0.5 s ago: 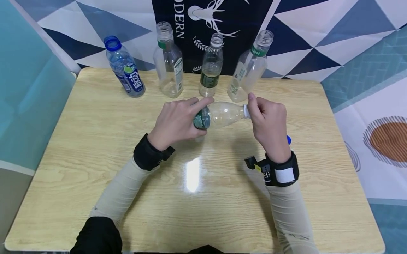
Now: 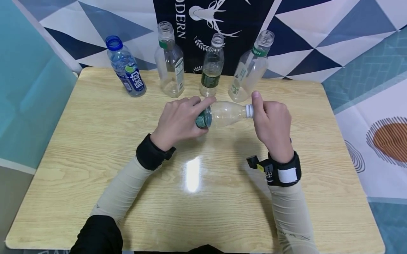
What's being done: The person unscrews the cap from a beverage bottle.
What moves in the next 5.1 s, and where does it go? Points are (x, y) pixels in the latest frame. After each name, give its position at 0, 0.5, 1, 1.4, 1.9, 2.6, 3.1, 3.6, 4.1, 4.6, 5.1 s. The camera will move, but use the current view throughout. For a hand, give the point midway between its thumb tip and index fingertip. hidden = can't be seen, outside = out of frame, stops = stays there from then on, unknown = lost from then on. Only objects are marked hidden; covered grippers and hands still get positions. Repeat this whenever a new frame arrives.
clear plastic bottle with dark green label: (214, 115) (213, 115) (213, 115) (212, 114) (212, 113) (212, 112) (211, 108) (212, 109) (212, 110) (211, 107) (211, 104)
white bottle cap with green logo: (251, 111) (249, 110) (250, 107) (252, 104) (250, 104) (254, 101) (280, 104) (278, 127) (279, 129) stops
left hand: (217, 115) (218, 115) (219, 117) (218, 115) (217, 113) (217, 112) (215, 111) (216, 112) (216, 112) (215, 108) (216, 107)
right hand: (266, 109) (263, 109) (261, 104) (259, 102) (256, 97) (259, 101) (285, 104) (283, 127) (283, 130) (273, 118) (261, 114)

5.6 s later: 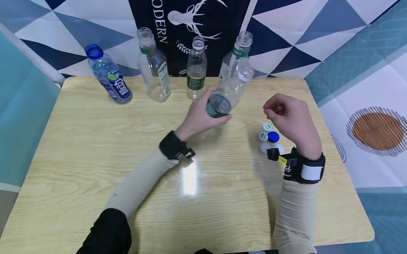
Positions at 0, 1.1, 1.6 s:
clear plastic bottle with dark green label: (224, 98) (269, 74) (269, 74)
left hand: (234, 103) (279, 78) (275, 77)
right hand: (272, 110) (298, 108) (294, 108)

